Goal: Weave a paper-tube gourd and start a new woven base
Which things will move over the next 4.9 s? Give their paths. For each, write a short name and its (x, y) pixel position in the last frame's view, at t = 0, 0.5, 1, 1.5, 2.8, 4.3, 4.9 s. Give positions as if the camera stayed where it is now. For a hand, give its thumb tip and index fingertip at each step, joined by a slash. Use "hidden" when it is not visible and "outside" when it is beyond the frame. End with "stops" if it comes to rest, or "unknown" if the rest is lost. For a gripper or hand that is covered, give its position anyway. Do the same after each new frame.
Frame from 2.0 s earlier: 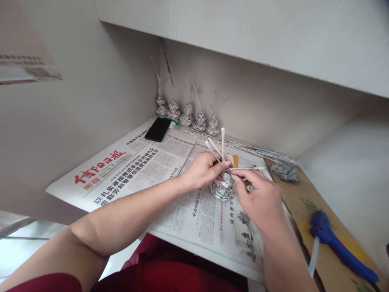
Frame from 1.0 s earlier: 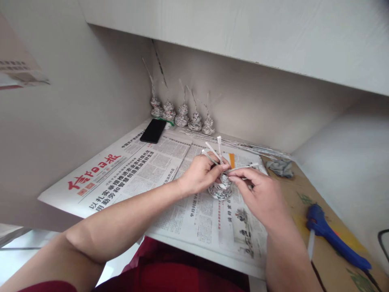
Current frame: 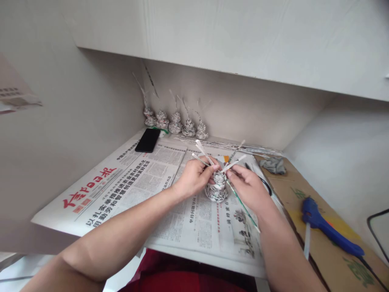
left hand: (220, 165)/(219, 170) (219, 165)/(218, 168) (222, 167)/(220, 165) (219, 164)/(215, 165) (218, 170)/(219, 166) (222, 181)/(223, 177) (223, 182)/(220, 177)

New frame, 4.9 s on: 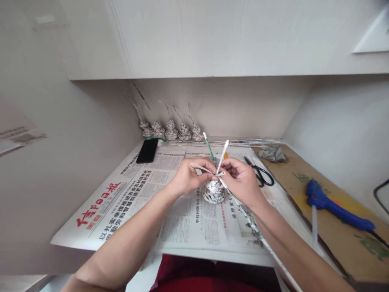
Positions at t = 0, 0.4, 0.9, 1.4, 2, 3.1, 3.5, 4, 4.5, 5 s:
woven newspaper-tube gourd with loose strands: (214, 190) (215, 190) (215, 192) (216, 192) (216, 190) (218, 184) (217, 182) stops
left hand: (219, 178)/(216, 174) (224, 181)/(212, 168) (221, 184)/(218, 172) (223, 186)/(218, 177) (223, 179)/(215, 177) (216, 173)/(211, 172) stops
right hand: (218, 169)/(218, 169) (220, 173)/(218, 171) (220, 175)/(215, 171) (219, 175)/(216, 174) (221, 175)/(221, 169) (218, 178)/(221, 174) (220, 172)/(217, 169) (220, 171)/(221, 171) (224, 172)/(226, 172) (220, 172)/(223, 167)

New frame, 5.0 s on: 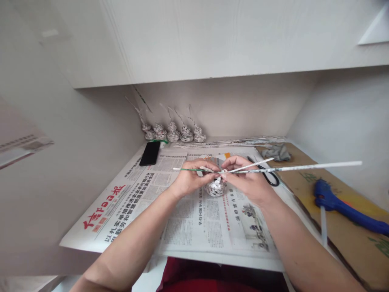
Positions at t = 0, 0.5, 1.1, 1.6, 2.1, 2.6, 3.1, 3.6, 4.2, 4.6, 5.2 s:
right hand: (221, 173)/(224, 168) (222, 173)/(222, 169) (222, 173)/(222, 173) (221, 169)/(223, 174) (221, 171)/(222, 175) (221, 171)/(220, 171) (219, 172)/(223, 172) (220, 173)/(222, 174) (221, 167)/(225, 171) (221, 166)/(222, 169) (225, 166)/(225, 168)

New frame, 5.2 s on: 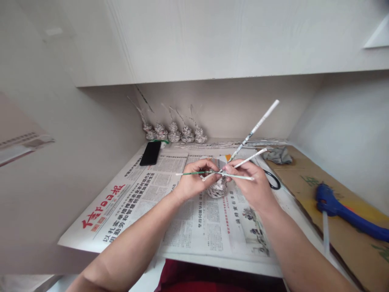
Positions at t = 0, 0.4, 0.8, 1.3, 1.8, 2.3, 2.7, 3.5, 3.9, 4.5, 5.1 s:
left hand: (223, 176)/(218, 174) (222, 175)/(218, 171) (221, 173)/(217, 174) (219, 170)/(216, 172) (215, 166)/(212, 167) (214, 164)/(210, 166) (218, 170)/(214, 171) (217, 168)/(213, 170) (219, 170)/(214, 171) (218, 169)/(214, 168) (219, 173)/(216, 171)

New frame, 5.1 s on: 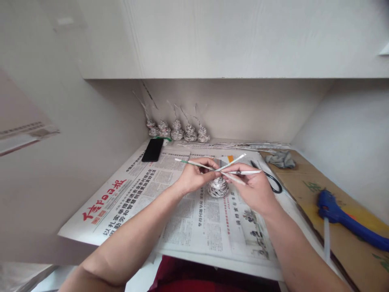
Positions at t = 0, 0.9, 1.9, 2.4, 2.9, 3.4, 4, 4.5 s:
left hand: (223, 174)/(219, 171) (223, 173)/(218, 172) (226, 185)/(220, 179) (225, 187)/(216, 170) (224, 186)/(221, 165) (226, 189)/(221, 179) (226, 187)/(218, 182) (228, 189)/(217, 186)
right hand: (225, 173)/(222, 172) (224, 171)/(225, 171) (223, 174)/(226, 169) (221, 174)/(223, 170) (220, 176)/(222, 173) (216, 178)/(221, 165) (225, 180)/(221, 176) (228, 182)/(221, 174)

